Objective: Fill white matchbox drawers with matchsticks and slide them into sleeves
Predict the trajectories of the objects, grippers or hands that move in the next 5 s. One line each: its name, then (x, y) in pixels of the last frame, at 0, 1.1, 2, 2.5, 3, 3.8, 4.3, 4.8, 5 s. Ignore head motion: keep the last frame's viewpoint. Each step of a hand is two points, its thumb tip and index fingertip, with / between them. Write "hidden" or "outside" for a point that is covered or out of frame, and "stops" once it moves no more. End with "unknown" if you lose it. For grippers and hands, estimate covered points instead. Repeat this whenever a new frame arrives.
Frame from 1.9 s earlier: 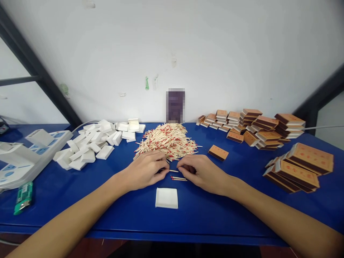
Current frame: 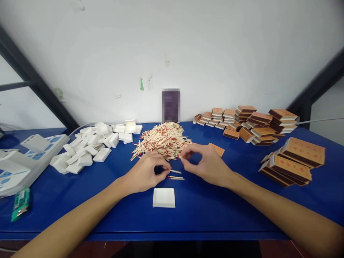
left hand: (170, 170)/(172, 172) (152, 159)/(157, 159) (155, 154)/(158, 155) (171, 160)/(174, 159) (173, 164)/(174, 146) (163, 160)/(165, 161) (163, 157)/(168, 154) (173, 165)/(174, 166) (174, 166)/(173, 167)
right hand: (183, 160)/(181, 161) (177, 177)/(175, 179) (180, 162)/(181, 165) (176, 163)/(177, 158) (173, 164)/(171, 159) (177, 169)/(172, 167) (178, 170)/(177, 174) (177, 166)/(175, 166) (175, 167)/(173, 169)

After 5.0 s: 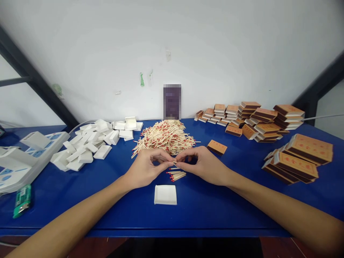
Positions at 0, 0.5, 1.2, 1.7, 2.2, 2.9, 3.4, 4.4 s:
bunch of red-tipped matchsticks: (178, 176) (178, 176) (176, 173) (177, 172) (175, 170) (171, 169) (168, 192) (165, 194)
left hand: (175, 163)/(174, 164) (167, 162)/(174, 162) (164, 169)/(170, 169) (167, 171)/(173, 173) (172, 173)/(171, 172) (168, 173)/(169, 173) (164, 165)/(167, 168) (159, 190)/(157, 193)
right hand: (176, 164)/(174, 166) (178, 162)/(176, 165) (179, 179)/(173, 171) (180, 174)/(178, 174) (174, 171)/(174, 171) (176, 172)/(171, 175) (171, 194)/(167, 198) (184, 195)/(185, 193)

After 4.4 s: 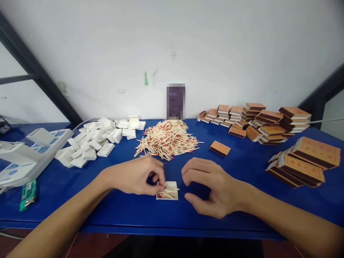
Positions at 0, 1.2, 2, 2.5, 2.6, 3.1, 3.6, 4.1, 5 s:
white matchbox drawer: (167, 191) (179, 184) (179, 186) (180, 191) (180, 191) (181, 184) stops
bunch of red-tipped matchsticks: (168, 193) (179, 185) (179, 187) (179, 191) (180, 192) (181, 187) stops
left hand: (162, 189)/(160, 191) (166, 167)/(163, 171) (164, 165)/(161, 168) (157, 154)/(165, 155) (158, 157)/(164, 156) (156, 155)/(161, 152) (161, 156)/(165, 154) (161, 147)/(163, 149) (174, 166)/(178, 165)
right hand: (188, 194)/(188, 193) (187, 196)/(195, 189) (186, 200)/(185, 186) (189, 203)/(181, 188) (189, 202)/(180, 187) (188, 193)/(177, 180) (183, 162)/(179, 162) (181, 159)/(175, 154) (183, 164)/(180, 167)

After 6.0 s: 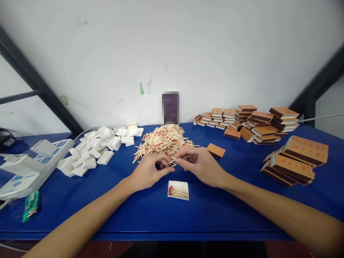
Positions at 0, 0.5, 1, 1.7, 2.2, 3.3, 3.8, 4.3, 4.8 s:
small bunch of red-tipped matchsticks: (173, 163) (172, 174) (172, 174) (172, 174) (171, 173) (179, 175) stops
left hand: (175, 168)/(173, 167) (165, 161)/(167, 164) (173, 169)/(172, 173) (174, 164)/(171, 168) (158, 157)/(159, 159) (161, 160)/(163, 161) (170, 168)/(175, 164) (167, 162)/(170, 161) (171, 163)/(172, 165)
right hand: (176, 160)/(174, 162) (181, 170)/(178, 175) (174, 164)/(171, 167) (171, 160)/(172, 164) (172, 170)/(173, 175) (178, 168)/(178, 170) (175, 165)/(176, 168) (182, 167)/(183, 170) (176, 168)/(179, 172)

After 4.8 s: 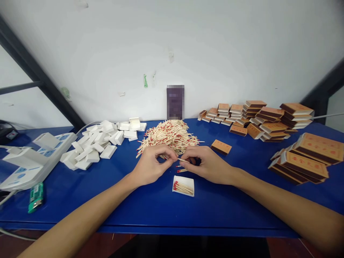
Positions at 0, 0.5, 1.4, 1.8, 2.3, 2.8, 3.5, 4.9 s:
small bunch of red-tipped matchsticks: (183, 171) (183, 171) (183, 171) (183, 171) (183, 169) (184, 169) (183, 176) (186, 178)
few red-tipped matchsticks: hidden hidden hidden hidden (169, 158) (169, 158) (170, 162) (174, 164)
left hand: (176, 158)/(177, 160) (164, 157)/(167, 157) (173, 160)/(172, 161) (166, 151)/(165, 153) (165, 159)/(168, 158) (169, 159)/(170, 158) (166, 165)/(170, 162) (169, 163)/(172, 163)
right hand: (181, 163)/(183, 167) (186, 160)/(182, 162) (181, 161)/(181, 163) (186, 158)/(187, 159) (185, 165)/(184, 168) (183, 171)/(183, 171) (182, 181)/(183, 181) (184, 163)/(178, 168)

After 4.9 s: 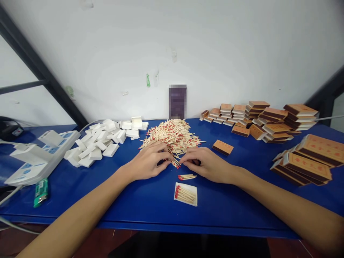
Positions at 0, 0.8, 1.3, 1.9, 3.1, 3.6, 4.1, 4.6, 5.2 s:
few red-tipped matchsticks: (176, 163) (176, 164) (175, 164) (178, 166) (183, 167) stops
left hand: (170, 162)/(173, 162) (170, 162)/(175, 163) (171, 161)/(173, 160) (171, 161)/(174, 161) (170, 163)/(174, 162) (173, 167)/(177, 165) (173, 169)/(185, 167) (173, 169)/(182, 166) (173, 169)/(181, 166)
right hand: (185, 163)/(179, 167) (189, 161)/(182, 164) (182, 163)/(173, 165) (182, 165)/(176, 168) (186, 166)/(183, 169) (188, 163)/(182, 162) (194, 157)/(187, 159) (189, 164)/(187, 166) (188, 165)/(184, 164)

